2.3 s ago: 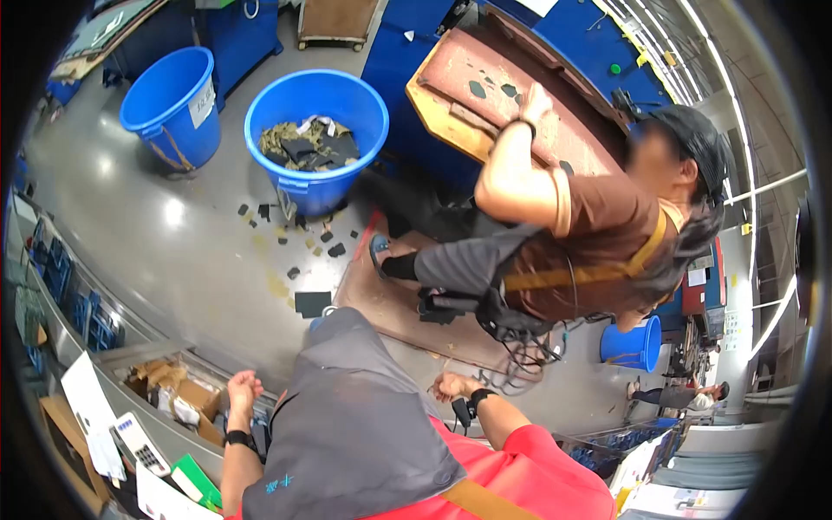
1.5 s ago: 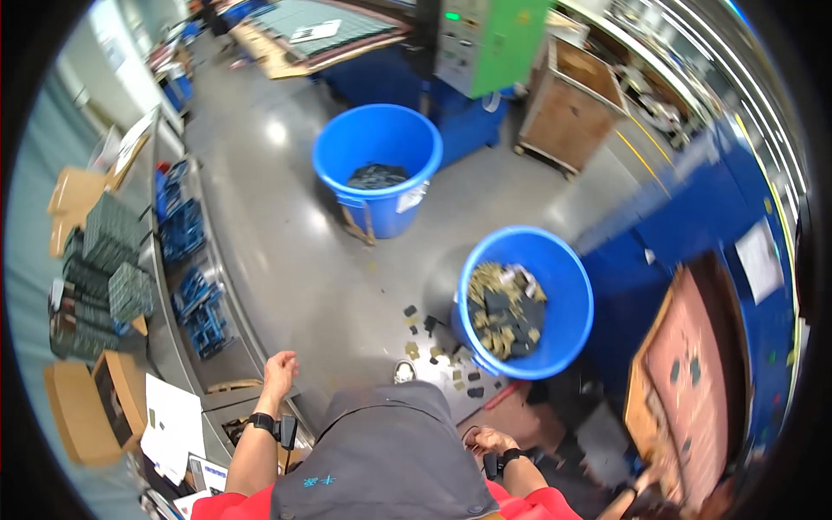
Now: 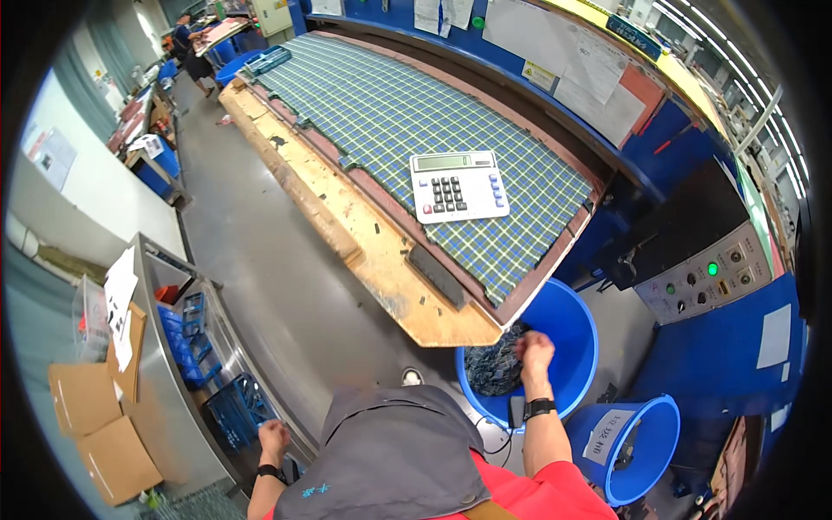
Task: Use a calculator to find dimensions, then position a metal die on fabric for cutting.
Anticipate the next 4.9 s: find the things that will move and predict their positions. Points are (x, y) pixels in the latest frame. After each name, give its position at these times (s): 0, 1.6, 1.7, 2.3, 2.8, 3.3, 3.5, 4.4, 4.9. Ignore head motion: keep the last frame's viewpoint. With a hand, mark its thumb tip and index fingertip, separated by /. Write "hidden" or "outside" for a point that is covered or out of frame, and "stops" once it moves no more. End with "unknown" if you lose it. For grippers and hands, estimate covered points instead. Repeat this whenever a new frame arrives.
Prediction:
white desktop calculator: (459, 186) (457, 204) (455, 201) (402, 167) (417, 184) (483, 216) stops
left hand: (281, 424)/(284, 421) (418, 180)/(424, 187) (416, 177)/(423, 183) (393, 128)/(401, 137) (418, 138)/(424, 150) (466, 164)/(472, 174) (455, 166)/(461, 168) (332, 189)/(336, 183) (303, 185)/(302, 173)
right hand: (530, 332)/(525, 334) (519, 230)/(510, 230) (516, 228)/(507, 229) (432, 216)/(433, 216) (465, 226)/(494, 228) (538, 305)/(545, 299) (526, 295)/(529, 286) (461, 250)/(459, 230) (513, 270)/(525, 253)

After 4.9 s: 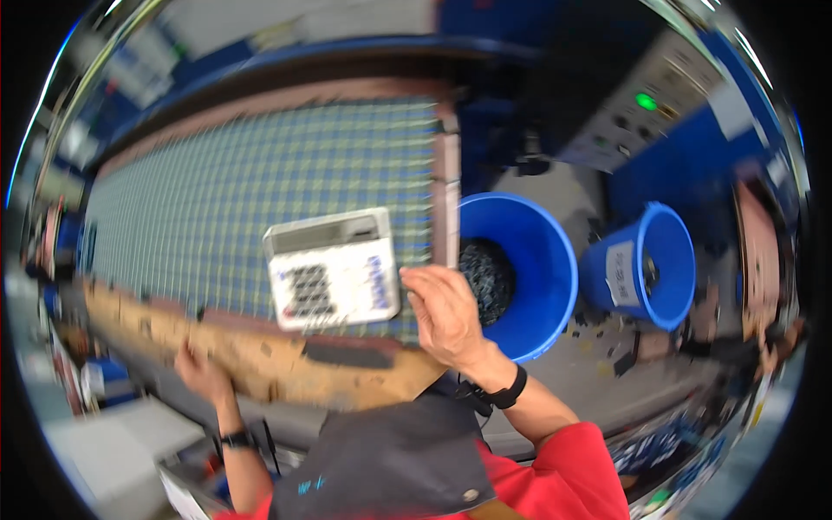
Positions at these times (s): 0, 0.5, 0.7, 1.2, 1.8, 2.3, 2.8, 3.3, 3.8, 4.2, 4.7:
left hand: (194, 349)/(185, 339) (180, 287)/(161, 293) (184, 249)/(163, 252) unknown
right hand: (415, 296)/(412, 277) (429, 294)/(447, 273) (419, 294)/(436, 274) (409, 300)/(412, 282) (430, 291)/(429, 282) (501, 323)/(499, 317) (364, 319)/(352, 298) (376, 301)/(370, 276) (440, 462)/(443, 448) (389, 395)/(376, 379) (342, 332)/(332, 311)

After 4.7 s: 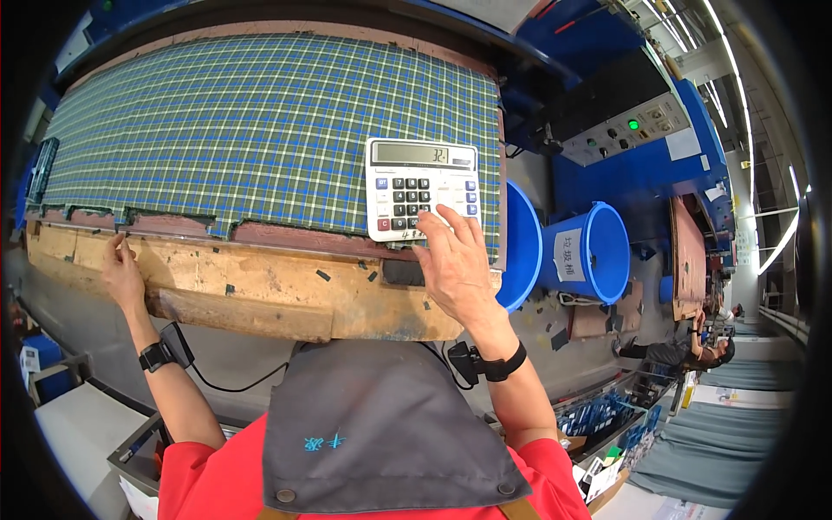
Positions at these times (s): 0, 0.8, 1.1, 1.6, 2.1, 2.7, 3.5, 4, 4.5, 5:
right hand: (422, 250)/(423, 225) (413, 239)/(412, 217) (402, 233)/(402, 211) (469, 247)/(472, 226) (463, 242)/(463, 223) (468, 243)/(474, 220) (473, 240)/(489, 212) (479, 245)/(492, 214) (477, 244)/(490, 214) (463, 242)/(464, 214)

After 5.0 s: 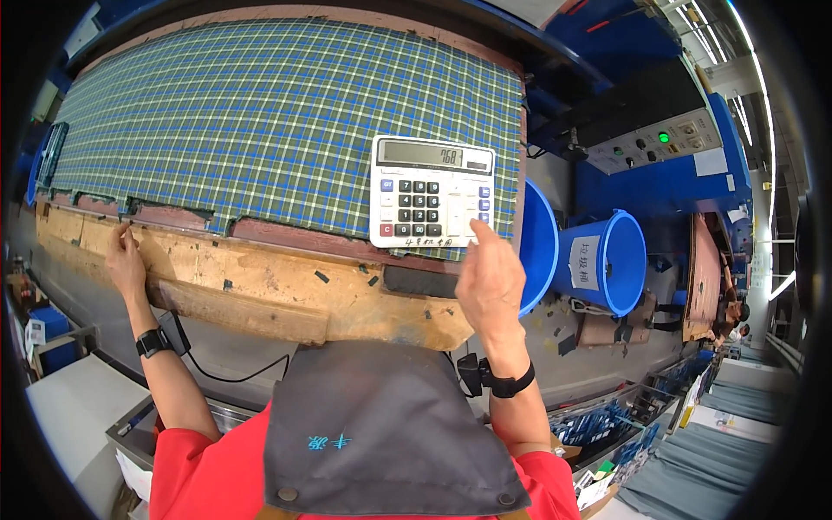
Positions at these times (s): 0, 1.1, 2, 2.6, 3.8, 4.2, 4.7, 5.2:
right hand: (471, 252)/(474, 223) (468, 250)/(469, 233) (454, 233)/(453, 211) (459, 231)/(455, 211) (463, 230)/(460, 210) (461, 226)/(457, 204) unknown

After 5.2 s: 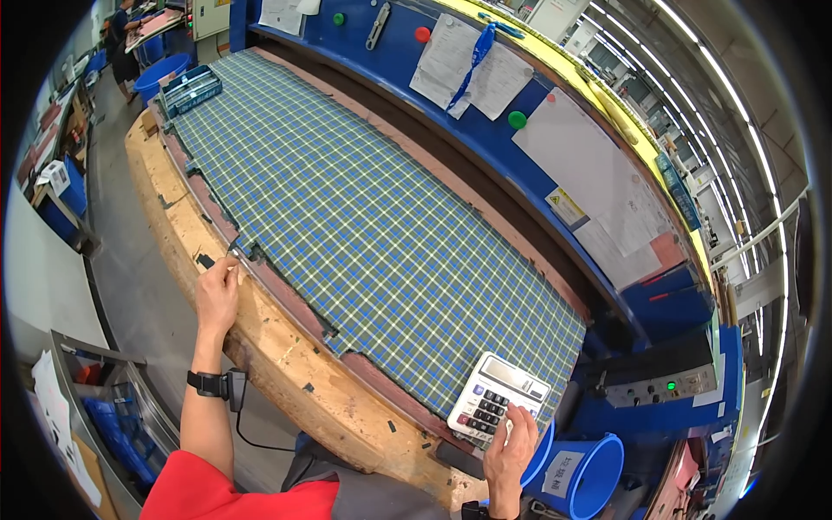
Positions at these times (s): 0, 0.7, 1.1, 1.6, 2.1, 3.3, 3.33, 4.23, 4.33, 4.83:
blue pen on a cord: (474, 60) (474, 60) (474, 60) (467, 33) hidden hidden hidden hidden hidden hidden
left hand: (234, 267)/(235, 263) (260, 144)/(258, 152) (455, 106)/(462, 90) (433, 78)/(427, 44) (218, 142)/(218, 125) (152, 232)/(147, 249) (150, 232)/(144, 249) (154, 230)/(145, 243) (150, 228)/(143, 244) (144, 235)/(142, 246)
right hand: (503, 427)/(510, 414) (525, 437)/(536, 423) (543, 473)/(559, 465) (535, 485)/(550, 477) (532, 443)/(541, 434) (507, 434)/(511, 426) (507, 434)/(511, 427) (485, 423)/(487, 414) (486, 425)/(489, 417) (530, 434)/(536, 426)

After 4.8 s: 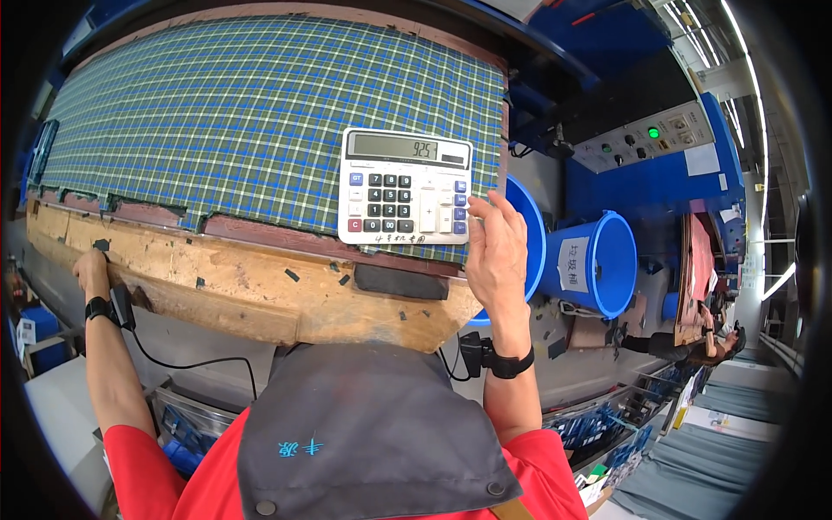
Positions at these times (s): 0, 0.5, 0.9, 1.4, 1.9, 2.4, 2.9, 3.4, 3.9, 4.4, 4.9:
right hand: (473, 220)/(475, 206) (456, 206)/(454, 193) (423, 241)/(418, 227) (383, 226)/(382, 210) (471, 225)/(471, 214) (463, 231)/(464, 221) (449, 237)/(449, 226) (490, 223)/(488, 210) (487, 229)/(485, 213) (488, 227)/(487, 211) (478, 234)/(490, 215)

